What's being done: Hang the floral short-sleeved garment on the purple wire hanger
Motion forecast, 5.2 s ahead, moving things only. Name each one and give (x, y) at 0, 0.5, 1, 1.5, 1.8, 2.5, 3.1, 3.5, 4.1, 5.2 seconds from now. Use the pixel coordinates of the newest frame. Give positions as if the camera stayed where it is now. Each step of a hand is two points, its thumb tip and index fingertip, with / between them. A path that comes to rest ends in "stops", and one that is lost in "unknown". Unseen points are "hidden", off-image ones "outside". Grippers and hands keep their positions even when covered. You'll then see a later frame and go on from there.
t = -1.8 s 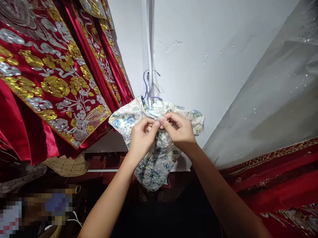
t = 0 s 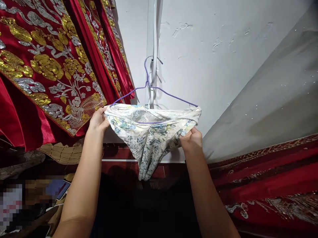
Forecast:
floral short-sleeved garment: (152, 138) (157, 139) (168, 138) (151, 158) (150, 172) (149, 150) (152, 133) (150, 133) (149, 139) (145, 146)
purple wire hanger: (150, 96) (150, 96) (150, 96) (150, 96) (150, 96) (150, 96) (150, 96) (150, 96) (148, 86) (170, 102)
left hand: (108, 109)/(110, 104) (117, 121)/(119, 116) (125, 143)/(127, 142) (142, 133)/(142, 132) (152, 152)/(154, 137) (119, 149)/(114, 156) (119, 106)/(122, 104) unknown
right hand: (190, 126)/(187, 120) (201, 128)/(196, 122) (210, 123)/(206, 116) (161, 143)/(162, 145) (151, 135)/(154, 152) (165, 122)/(160, 121) (189, 116)/(192, 93) (193, 107)/(188, 108) (191, 109)/(177, 108) (185, 131)/(190, 112)

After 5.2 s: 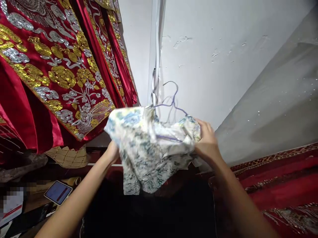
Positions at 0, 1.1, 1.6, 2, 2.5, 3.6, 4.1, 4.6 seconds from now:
floral short-sleeved garment: (148, 151) (149, 155) (144, 150) (146, 147) (156, 149) (152, 144) (157, 151) (154, 146)
purple wire hanger: (172, 109) (157, 111) stops
left hand: (127, 125)/(136, 128) (140, 165)/(138, 158) (144, 168)/(144, 161) (144, 167)/(138, 160) (147, 169)/(149, 174) (156, 165)/(153, 176) (160, 122)/(160, 124) unknown
right hand: (187, 136)/(191, 117) (178, 146)/(176, 144) (153, 164)/(153, 172) (162, 168)/(162, 174) (148, 171)/(146, 178) (166, 119)/(162, 122) (163, 129)/(162, 132) (154, 163)/(154, 168)

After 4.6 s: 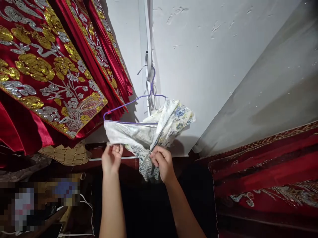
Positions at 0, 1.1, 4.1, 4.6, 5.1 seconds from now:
floral short-sleeved garment: (152, 138) (160, 172) (141, 182) (125, 155) (152, 143)
purple wire hanger: (148, 102) (148, 102) (126, 123) (113, 125) (146, 100)
right hand: (153, 154)/(153, 159) (163, 151)/(163, 153) (170, 196)/(157, 171) (165, 123)/(165, 128) unknown

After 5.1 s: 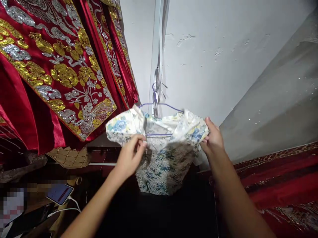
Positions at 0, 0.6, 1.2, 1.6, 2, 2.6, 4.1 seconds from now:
floral short-sleeved garment: (159, 152) (152, 150) (150, 147) (154, 145) (152, 144) (157, 147) (159, 155)
left hand: (145, 145)/(146, 142) (139, 149)/(141, 153) (139, 160)/(144, 160) (152, 168)/(152, 171) (152, 167)/(152, 170) (154, 139)/(152, 131) unknown

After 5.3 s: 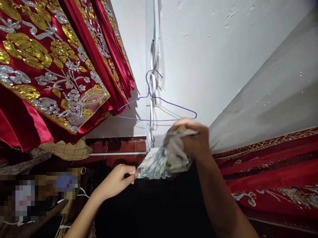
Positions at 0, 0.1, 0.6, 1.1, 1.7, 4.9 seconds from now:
floral short-sleeved garment: (166, 157) (162, 151) (161, 148) (154, 156) (154, 155) (157, 146)
purple wire hanger: (152, 104) (152, 104) (152, 104) (152, 104) (163, 109) (161, 98)
left hand: (141, 176)/(136, 186) (134, 171)/(134, 177) (139, 162)/(141, 164) (130, 163)/(127, 171) (128, 129)/(129, 129) (123, 135)/(123, 134)
right hand: (177, 133)/(172, 133) (170, 125)/(167, 121) (173, 120)/(181, 130) (164, 127)/(170, 133) (166, 135)/(179, 139) (200, 116)/(197, 120)

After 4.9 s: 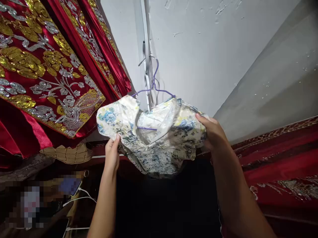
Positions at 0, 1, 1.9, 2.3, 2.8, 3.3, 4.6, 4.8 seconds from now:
floral short-sleeved garment: (154, 144) (138, 135) (148, 133) (147, 132) (150, 136) (144, 129) (154, 149) (148, 156)
left hand: (120, 135)/(121, 135) (134, 157)/(137, 156) (135, 155)/(125, 151) (154, 152)/(153, 155) (145, 117)/(143, 109) (97, 125)/(101, 128) (137, 164)/(140, 160) (125, 161)/(128, 162)
right hand: (195, 112)/(192, 116) (149, 144)/(151, 153) (147, 151)/(149, 163) (158, 115)/(159, 123) (150, 109)/(149, 120) (147, 137)/(148, 145) (161, 118)/(158, 112) unknown

